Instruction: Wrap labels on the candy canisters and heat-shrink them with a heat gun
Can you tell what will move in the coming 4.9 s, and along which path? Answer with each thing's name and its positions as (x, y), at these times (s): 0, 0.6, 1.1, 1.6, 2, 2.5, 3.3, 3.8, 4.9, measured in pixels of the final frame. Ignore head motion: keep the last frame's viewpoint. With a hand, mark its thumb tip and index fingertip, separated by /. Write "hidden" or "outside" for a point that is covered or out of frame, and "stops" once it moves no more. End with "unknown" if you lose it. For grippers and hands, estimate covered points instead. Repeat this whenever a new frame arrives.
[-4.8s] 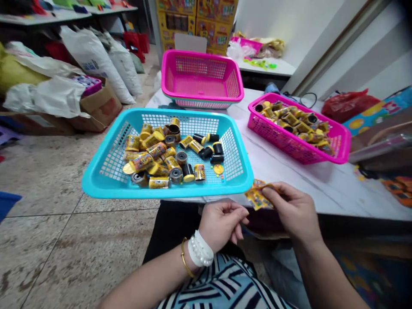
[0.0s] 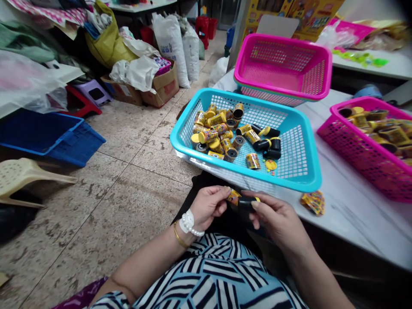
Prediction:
black canister with yellow cap: (247, 203) (248, 201) (250, 207) (242, 204) (248, 209) (239, 215) (245, 219) (242, 221) (236, 207)
yellow printed label sleeve: (234, 197) (236, 196) (245, 205) (239, 202) (247, 207) (239, 214) (243, 217) (242, 220) (236, 206)
left hand: (233, 188)/(231, 198) (236, 193)/(234, 201) (230, 195)/(230, 192) (248, 206)/(248, 198) (254, 212)/(258, 202) (242, 200)/(237, 213) (243, 206)/(240, 215) (245, 205)/(243, 215) (241, 214)/(240, 205)
right hand: (250, 201)/(242, 194) (251, 203)/(246, 194) (252, 214)/(257, 202) (252, 213)/(252, 198) (252, 214)/(255, 203) (243, 215)/(241, 208) (250, 225)/(249, 216) (249, 228)/(249, 223) (244, 204)/(239, 216)

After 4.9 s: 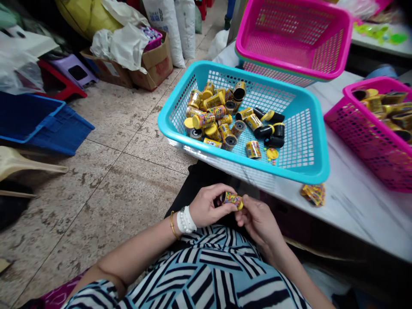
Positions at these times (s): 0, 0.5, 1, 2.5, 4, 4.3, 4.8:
black canister with yellow cap: (232, 200) (237, 200) (257, 196) (303, 90) (285, 112) (243, 136) (239, 146)
yellow printed label sleeve: (232, 199) (235, 199) (254, 194) (287, 92) (271, 113) (257, 128) (239, 146)
left hand: (238, 207)/(236, 198) (243, 209)/(243, 199) (274, 212)/(274, 192) (400, 64)/(346, 73) (351, 67)/(315, 94) (287, 130)/(276, 123) (309, 216)/(311, 202)
right hand: (241, 196)/(235, 208) (241, 208)/(241, 200) (275, 197)/(264, 205) (409, 74)/(355, 64) (391, 84)/(343, 97) (331, 93)/(322, 98) (405, 103)/(381, 108)

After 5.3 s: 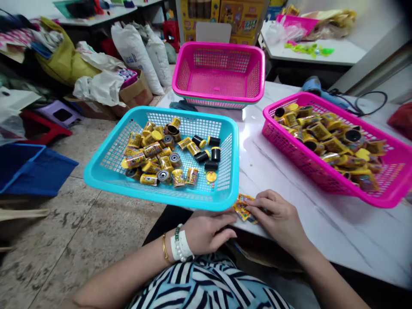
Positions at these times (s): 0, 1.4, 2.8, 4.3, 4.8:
yellow printed label sleeve: hidden (181, 164) (183, 134) (154, 140) (155, 143)
black canister with yellow cap: (216, 154) (216, 154) (216, 154) (214, 154) (205, 159)
left hand: (235, 235)/(240, 223) (177, 164)/(179, 162) (156, 131)/(165, 146) (149, 139)/(152, 145) (151, 142)/(155, 141)
right hand: (250, 206)/(247, 205) (180, 166)/(192, 163) (185, 128)/(195, 146) (214, 159)/(205, 154) (207, 160)/(201, 159)

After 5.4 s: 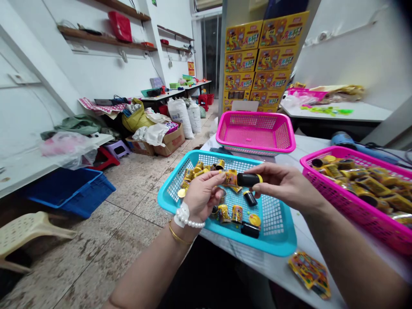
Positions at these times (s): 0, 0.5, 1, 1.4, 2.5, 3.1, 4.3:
yellow printed label sleeve: (230, 179) (233, 179) (234, 182) (236, 184) (234, 186) (238, 186) (230, 190)
black canister with yellow cap: (249, 179) (256, 175) (256, 180) (253, 187) (249, 185) (250, 186) (232, 191)
left hand: (227, 175)/(223, 176) (230, 172)/(225, 174) (229, 174)/(227, 176) (233, 177)/(229, 183) (230, 177)/(228, 185) (232, 181)/(228, 176) (237, 190)/(238, 185)
right hand: (252, 188)/(246, 175) (256, 184)/(251, 170) (254, 188)/(249, 175) (250, 193)/(245, 184) (245, 191)/(245, 184) (244, 192)/(242, 181) (236, 198)/(239, 189)

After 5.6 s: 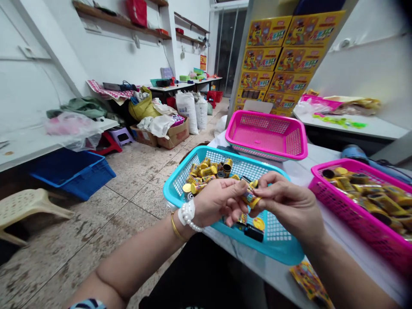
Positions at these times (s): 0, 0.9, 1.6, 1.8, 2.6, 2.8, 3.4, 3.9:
yellow printed label sleeve: (250, 196) (208, 201) stops
black canister with yellow cap: (251, 197) (210, 197) stops
yellow printed label sleeve: hidden hidden (292, 294) (278, 300) outside (238, 289) (242, 282) (240, 286)
left hand: (251, 184)/(246, 199) (219, 209)/(219, 192) (284, 289)/(280, 283) (242, 272)/(243, 271) (245, 292)/outside (243, 304)/(240, 301) (241, 300)/(235, 292) (241, 302)/(239, 299)
right hand: (258, 205)/(258, 196) (309, 267)/(305, 260) (287, 278)/(286, 278) outside (243, 303)/(243, 308) (247, 286)/(249, 295) (248, 294)/(250, 303) (246, 291)/(245, 292)

